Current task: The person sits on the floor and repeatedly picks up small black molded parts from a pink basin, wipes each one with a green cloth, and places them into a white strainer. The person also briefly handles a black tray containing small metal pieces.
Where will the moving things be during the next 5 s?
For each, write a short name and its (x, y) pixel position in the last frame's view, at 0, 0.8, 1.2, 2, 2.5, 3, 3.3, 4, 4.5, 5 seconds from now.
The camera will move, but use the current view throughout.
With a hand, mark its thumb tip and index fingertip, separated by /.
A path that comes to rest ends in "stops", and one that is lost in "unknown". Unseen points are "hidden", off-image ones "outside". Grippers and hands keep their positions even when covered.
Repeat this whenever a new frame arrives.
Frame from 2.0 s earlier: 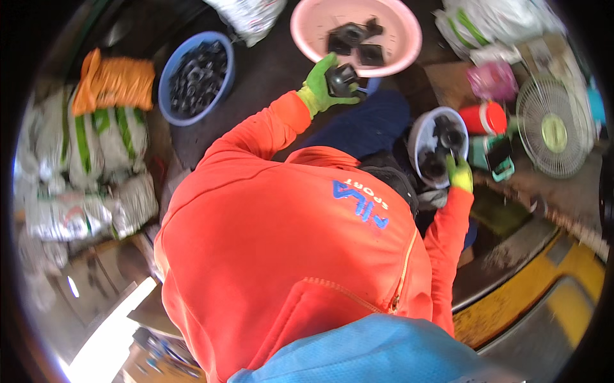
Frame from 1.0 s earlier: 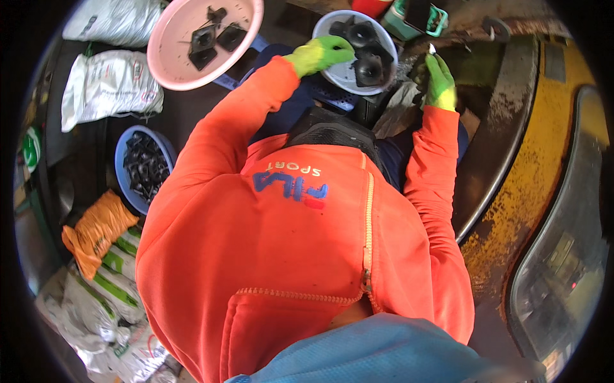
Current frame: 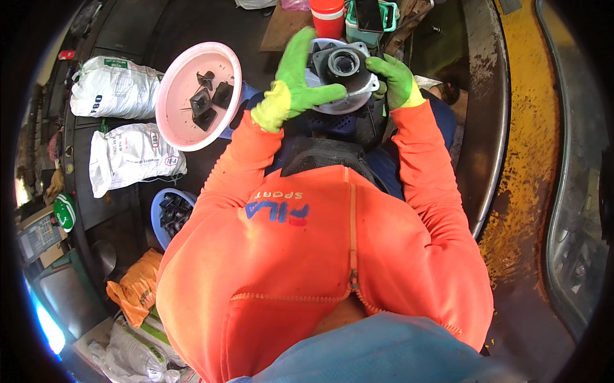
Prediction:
black plastic horn-shaped part: (344, 69) (361, 66) (359, 75) (370, 67) (360, 87) (354, 104) (351, 101) (371, 78) (354, 111) (360, 82)
left hand: (338, 81)/(318, 41) (381, 77)/(362, 43) (375, 88)/(375, 55) (377, 94)/(375, 40) (370, 104)/(372, 74) (354, 129)/(371, 102) (342, 125)/(384, 109) (387, 93)/(381, 58) (355, 141)/(377, 110) (363, 105)/(380, 70)
right hand: (371, 58)/(362, 58) (345, 75)/(350, 50) (337, 87)/(337, 60) (347, 71)/(353, 43) (339, 110)/(333, 81) (336, 134)/(329, 99) (327, 126)/(329, 80) (345, 87)/(345, 63) (333, 148)/(325, 102) (336, 102)/(337, 64)

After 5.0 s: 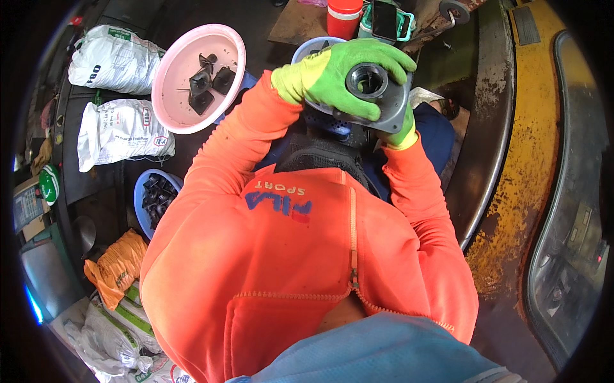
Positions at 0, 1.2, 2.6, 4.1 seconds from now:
black plastic horn-shaped part: (373, 90) (359, 132) (348, 64) (330, 53)
small trimming knife: hidden hidden (375, 67) (357, 71)
left hand: (374, 114)/(397, 82) (338, 147)/(383, 136) (355, 82)/(368, 42) (322, 57)/(342, 17)
right hand: (345, 105)/(352, 67) (327, 131)/(338, 95) (377, 67)/(362, 58) (357, 84)/(353, 71)

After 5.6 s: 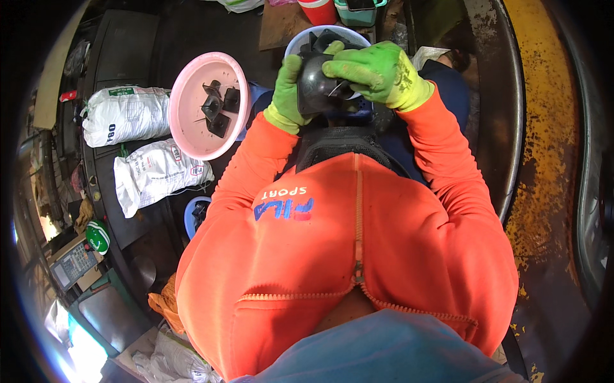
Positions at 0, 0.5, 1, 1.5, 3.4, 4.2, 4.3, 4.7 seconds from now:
black plastic horn-shaped part: (320, 82) (308, 73) (301, 63) (298, 57) (265, 62) (205, 234) hidden hidden
small trimming knife: (339, 87) (338, 56) (336, 61) (334, 58) (367, 35) (347, 48) (350, 35) (375, 16)
left hand: (281, 49)/(339, 46) (290, 54)/(318, 36) (278, 54)/(316, 21) (274, 48)/(311, 13) (237, 65)/(254, 20) (202, 242)/(204, 236) (194, 228)/(196, 220) (245, 105)/(256, 95)
right hand: (352, 71)/(332, 66) (349, 64)/(338, 50) (343, 73)/(336, 57) (339, 75)/(331, 58) (363, 21)/(338, 31) (352, 57)/(349, 50) (356, 45)/(348, 39) (381, 24)/(369, 20)

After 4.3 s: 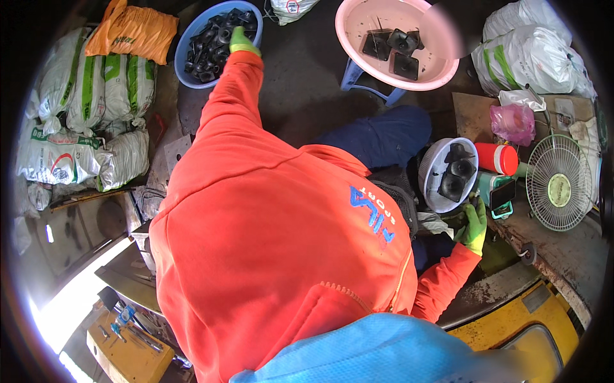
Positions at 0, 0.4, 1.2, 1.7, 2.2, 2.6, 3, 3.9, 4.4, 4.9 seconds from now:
black plastic horn-shaped part: (453, 187) (453, 187) (480, 205) (486, 224) (480, 234) (474, 234) (458, 236) (466, 245) (443, 239) (472, 245)
small trimming knife: (477, 199) (491, 224) (461, 231) hidden hidden hidden hidden hidden hidden hidden
left hand: (238, 25)/(246, 24) (427, 105)/(431, 111) (468, 191)/(479, 196) (479, 234)/(500, 225) (480, 254)/(495, 232) (472, 249)/(489, 240) (456, 246)/(468, 254) (461, 258)/(479, 256) (439, 247)/(451, 267) (464, 262)/(486, 252)
right hand: (470, 206)/(472, 194) (486, 229)/(488, 217) (487, 224)/(481, 213) (490, 244)/(491, 221) (471, 226)/(482, 217) (466, 219)/(480, 214) (453, 224)/(472, 210) (454, 226)/(477, 218) (431, 220)/(453, 215) (469, 231)/(485, 229)

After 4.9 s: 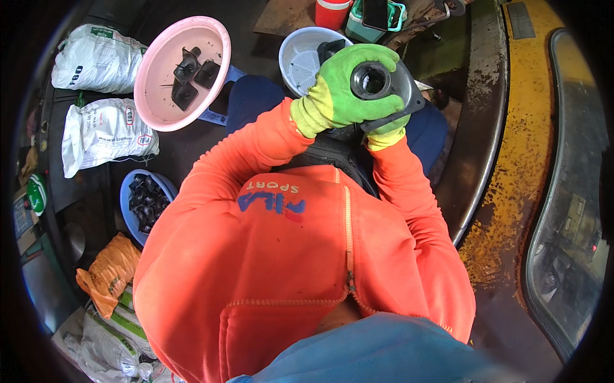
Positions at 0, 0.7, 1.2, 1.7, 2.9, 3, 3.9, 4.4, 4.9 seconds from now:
black plastic horn-shaped part: (378, 88) (365, 101) (354, 133) (375, 92) (323, 34) (319, 31) (381, 60) (386, 58) (322, 69)
small trimming knife: hidden hidden hidden hidden (362, 117) (385, 140) hidden hidden hidden
yellow sliding machine door with window: (561, 191) (561, 191) (561, 191) (561, 191) (561, 191) (561, 191) (561, 233) (571, 179) hidden
left hand: (392, 109)/(391, 73) (369, 126)/(386, 97) (332, 148)/(376, 142) (384, 108)/(388, 76) (359, 55)/(358, 29) (345, 46)/(347, 22) (382, 78)/(387, 47) (394, 71)/(408, 43) (340, 67)/(347, 51)
right hand: (352, 88)/(363, 62) (332, 131)/(336, 93) (334, 122)/(330, 102) (351, 87)/(357, 63) (368, 97)/(350, 102) (398, 109)/(379, 100) (522, 376)/(531, 372) unknown

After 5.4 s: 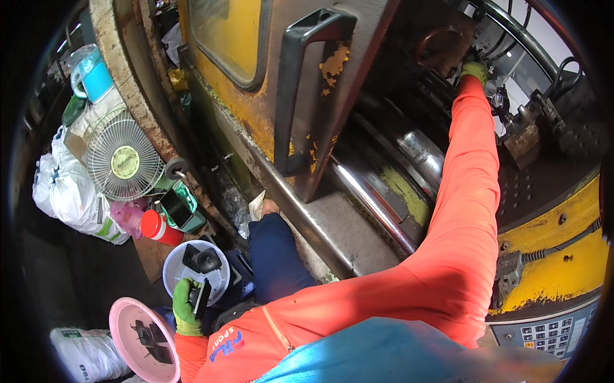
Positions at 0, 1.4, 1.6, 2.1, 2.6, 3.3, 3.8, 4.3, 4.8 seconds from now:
black plastic horn-shaped part: (200, 298) (203, 320) (192, 319) (166, 349) (164, 328) (203, 300) stops
black plastic horn-shaped part: hidden (180, 292) (168, 298) (156, 360) (160, 352) stops
small trimming knife: hidden hidden hidden (260, 127) (292, 157) (367, 233) (422, 277) (436, 268) (457, 269)
yellow sliding machine door with window: (249, 57) (249, 57) (249, 57) (249, 57) (246, 28) (374, 107) (402, 161) (389, 136) (389, 136)
left hand: (185, 285)/(192, 282) (182, 303)/(188, 295) (169, 310)/(180, 303) (160, 352)/(161, 354) (149, 333)/(148, 322) (192, 292)/(199, 281) (196, 294)/(198, 281) (191, 294)/(198, 283) (199, 293)/(200, 280)
right hand: (466, 51)/(474, 56) (212, 299)/(191, 296) (186, 297)/(169, 287) (251, 81)/(260, 69) (279, 96)/(290, 84) (449, 208)/(440, 165) (512, 285)/(522, 273) (509, 287)/(517, 267) (505, 284)/(517, 259)

